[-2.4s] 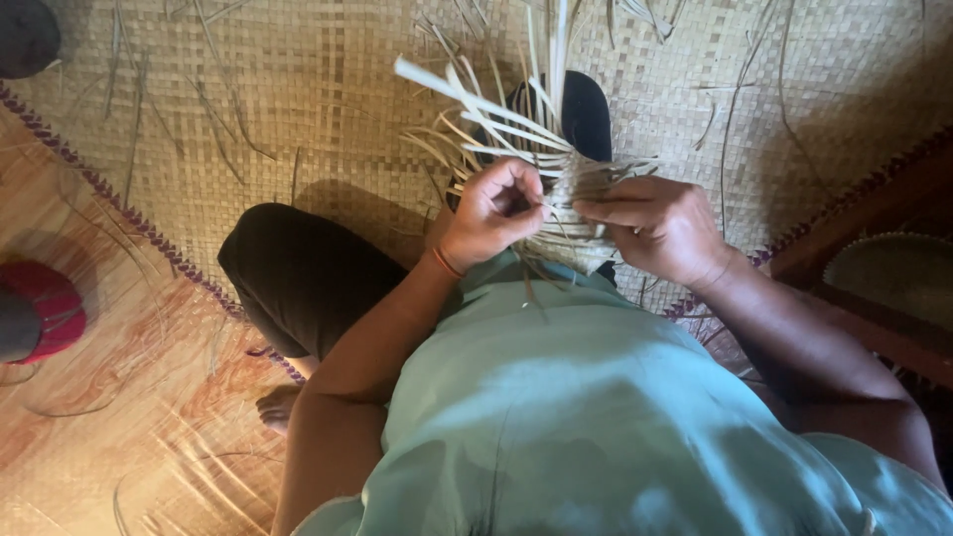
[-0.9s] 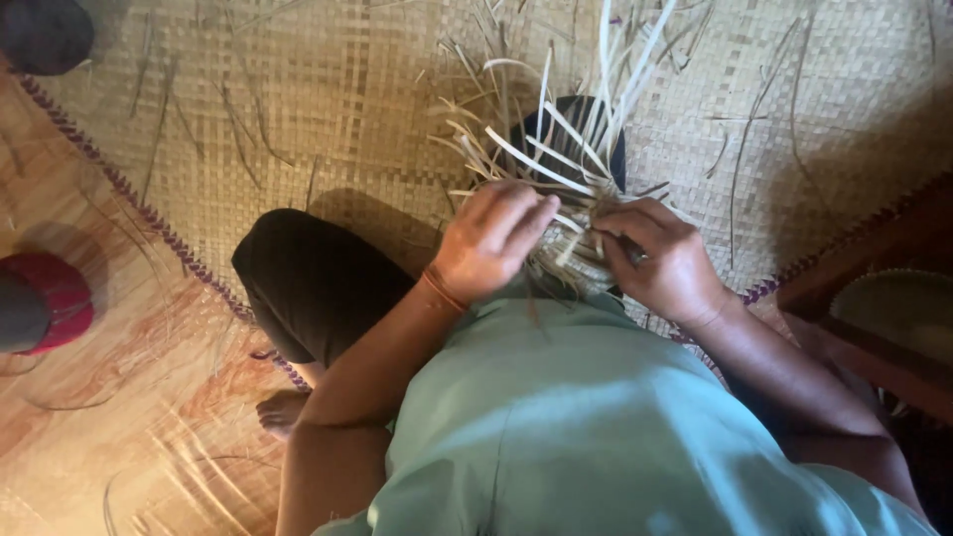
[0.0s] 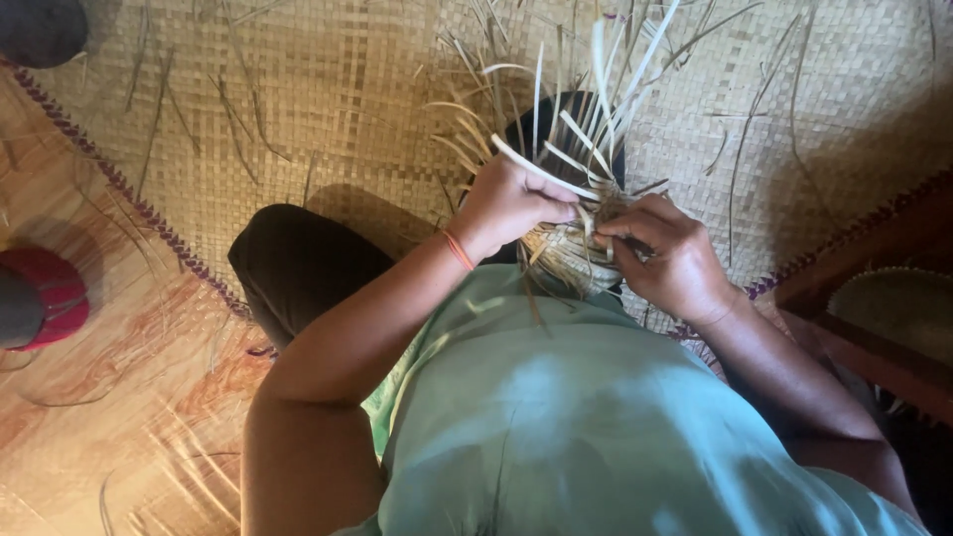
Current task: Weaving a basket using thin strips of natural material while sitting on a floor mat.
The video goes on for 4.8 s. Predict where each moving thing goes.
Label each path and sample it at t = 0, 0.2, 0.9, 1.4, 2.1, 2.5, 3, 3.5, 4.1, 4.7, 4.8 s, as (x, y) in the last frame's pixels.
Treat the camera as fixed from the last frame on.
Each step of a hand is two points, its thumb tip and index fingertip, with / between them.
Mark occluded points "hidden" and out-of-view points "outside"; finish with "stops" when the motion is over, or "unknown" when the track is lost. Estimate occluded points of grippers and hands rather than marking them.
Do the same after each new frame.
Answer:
left hand: (575, 217)/(577, 198) (581, 215)/(580, 197) (574, 226)/(573, 209) (564, 212)/(571, 210) (572, 236)/(576, 224) (570, 225)/(575, 227) (561, 233)/(566, 225) (562, 232)/(567, 227) (562, 231)/(567, 228) (556, 228)/(564, 221) (556, 221)/(563, 217)
right hand: (618, 231)/(603, 228) (616, 231)/(601, 230) (609, 233)/(598, 231) (614, 234)/(602, 229) (627, 232)/(609, 228) (624, 235)/(611, 230) (634, 230)/(610, 227) (646, 234)/(612, 227) (655, 234)/(609, 229) (659, 228)/(610, 226) (674, 213)/(611, 212)

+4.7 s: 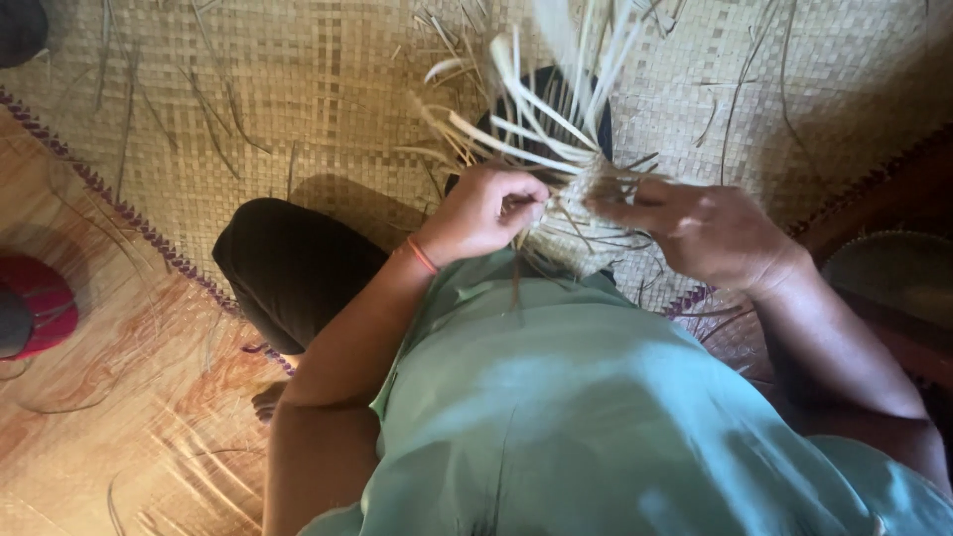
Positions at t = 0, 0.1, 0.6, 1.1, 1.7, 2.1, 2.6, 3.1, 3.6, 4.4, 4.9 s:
small metal weaving tool: hidden hidden hidden hidden (672, 203) (633, 222) (614, 216) (622, 208) (618, 207) (621, 202) (626, 192)
left hand: (541, 211)/(548, 204) (540, 204)/(546, 199) (557, 189)/(552, 189) (554, 190)/(550, 193) (554, 196)/(533, 212) (552, 192)/(529, 229) (563, 205)/(544, 226) (562, 207)/(543, 227) (556, 220)/(534, 226) (561, 199)/(546, 206) (566, 203)/(548, 208)
right hand: (647, 205)/(596, 206) (663, 188)/(597, 192) (664, 226)/(605, 214) (674, 223)/(617, 212) (666, 216)/(654, 194) (598, 234)/(607, 221) (603, 221)/(604, 215) (602, 219)/(605, 209) (605, 220)/(608, 210) (602, 219)/(599, 209) (606, 213)/(605, 207)

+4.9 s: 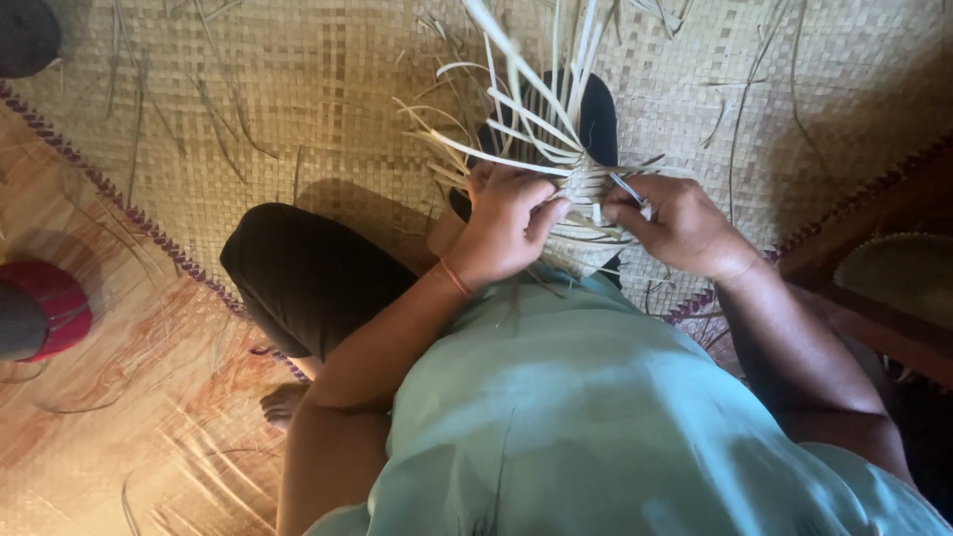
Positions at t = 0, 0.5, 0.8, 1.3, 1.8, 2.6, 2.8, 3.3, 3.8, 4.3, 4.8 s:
small metal weaving tool: (630, 194) (627, 199) (620, 205) (675, 188) (643, 204) (626, 159) (645, 191) (629, 189) (614, 186) (614, 184) (606, 180)
left hand: (570, 204)/(552, 209) (559, 185)/(547, 212) (571, 196)/(545, 217) (566, 206)/(542, 217) (564, 211)/(547, 215) (580, 226)/(573, 213) (568, 221)/(535, 232) (556, 189)/(530, 225) (547, 199)/(547, 204) (552, 195)/(543, 215) (554, 198)/(531, 225)
right hand: (610, 214)/(609, 209) (592, 238)/(598, 222) (589, 227)/(600, 215) (640, 200)/(641, 203) (627, 228)/(630, 226) (587, 189)/(579, 180) (599, 199)/(583, 194) (609, 212)/(592, 202) (617, 209)/(597, 209) (621, 212)/(588, 209) (607, 204)/(581, 210)

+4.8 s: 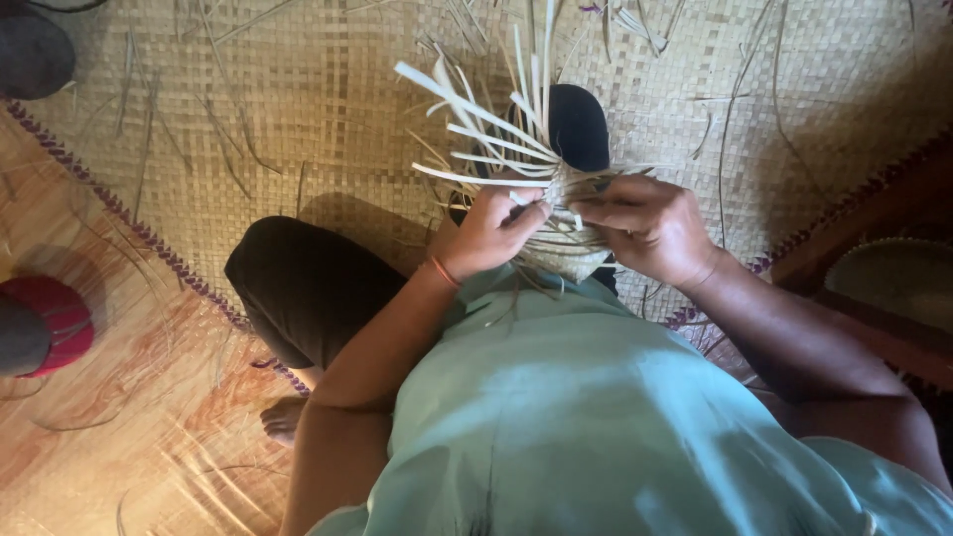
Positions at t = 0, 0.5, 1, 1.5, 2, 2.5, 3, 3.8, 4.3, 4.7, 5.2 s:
small metal weaving tool: (600, 186) hidden hidden hidden hidden hidden hidden hidden hidden (625, 195) (614, 195)
left hand: (549, 204)/(528, 230) (547, 202)/(540, 208) (537, 209)/(552, 169) (533, 187)/(560, 187) (516, 183)/(526, 170) (548, 180)/(551, 166) (546, 189)/(551, 177) (542, 216)/(553, 196) (539, 219)/(558, 189) (547, 231)/(554, 202) (543, 237)/(553, 210)
right hand: (601, 210)/(577, 216) (597, 210)/(583, 211) (592, 213)/(583, 203) (585, 205)/(577, 200) (590, 198)/(578, 194) (592, 209)/(578, 209) (599, 207)/(580, 208) (599, 210)/(588, 204) (628, 206)/(602, 204) stops

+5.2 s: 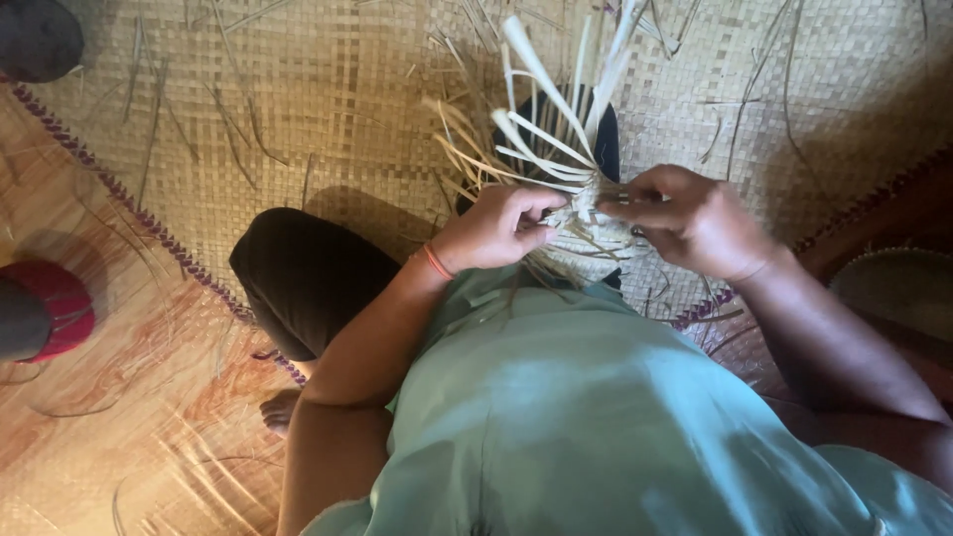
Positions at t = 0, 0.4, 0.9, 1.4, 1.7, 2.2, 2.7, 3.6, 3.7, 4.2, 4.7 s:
small metal weaving tool: (622, 198) (619, 192) hidden hidden hidden hidden hidden (635, 200) (636, 197) (643, 193) (647, 191)
left hand: (550, 238)/(561, 212) (551, 236)/(559, 214) (549, 236)/(558, 216) (548, 232)/(561, 209) (543, 232)/(554, 207) (564, 214)/(568, 208) (551, 199)/(554, 201) (564, 204)/(558, 225) (562, 203)/(561, 223) (573, 213)/(560, 224) (572, 211)/(554, 215)
right hand: (641, 204)/(609, 209) (644, 200)/(609, 207) (638, 218)/(604, 218) (642, 208)/(612, 215) (651, 212)/(616, 209) (651, 224)/(616, 217) (681, 223)/(647, 218) (613, 221)/(614, 217) (615, 219)/(617, 215) (631, 219)/(630, 215) (631, 216)/(633, 217)

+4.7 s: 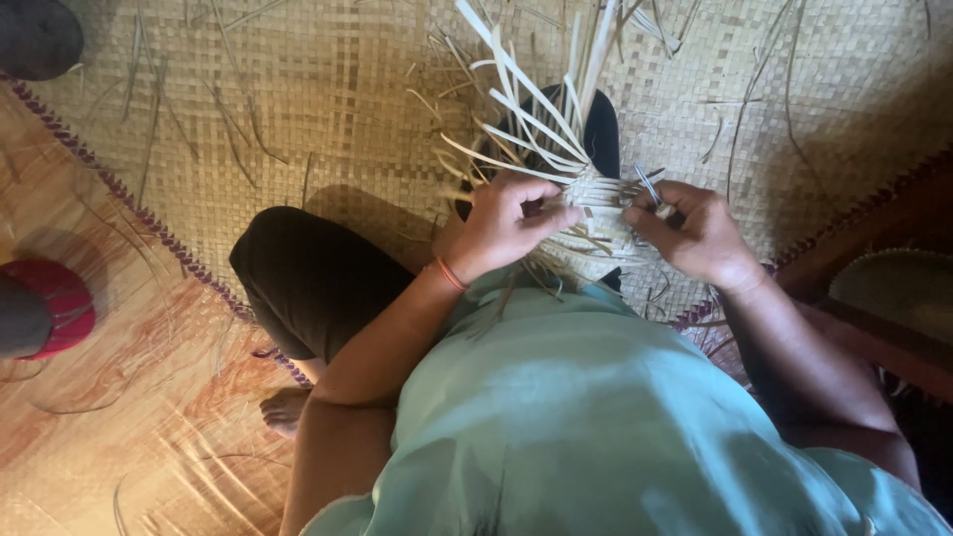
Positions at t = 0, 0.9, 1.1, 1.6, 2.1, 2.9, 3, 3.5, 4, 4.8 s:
partly woven straw basket: (585, 225) (586, 211) (594, 203) (589, 209) (590, 213) stops
small metal weaving tool: (651, 191) (665, 187) (681, 167) (659, 172) (676, 174) (627, 203) (629, 203) (640, 205) (643, 266) (656, 210)
left hand: (577, 210)/(558, 214) (565, 181)/(565, 199) (571, 189)/(575, 181) (570, 176)/(569, 193) (578, 192)/(567, 203) (585, 200)/(570, 202) (583, 198)/(570, 201) (593, 201)/(575, 203) (578, 200)/(572, 201) (576, 201)/(569, 197)
right hand: (635, 216)/(637, 217) (636, 198)/(639, 195) (652, 168)/(650, 167) (638, 181)/(639, 183) (651, 186)/(649, 188) (593, 230)/(611, 212) (593, 221)/(608, 222) (606, 227)/(614, 225) (600, 261)/(608, 251) (623, 222)/(627, 209)

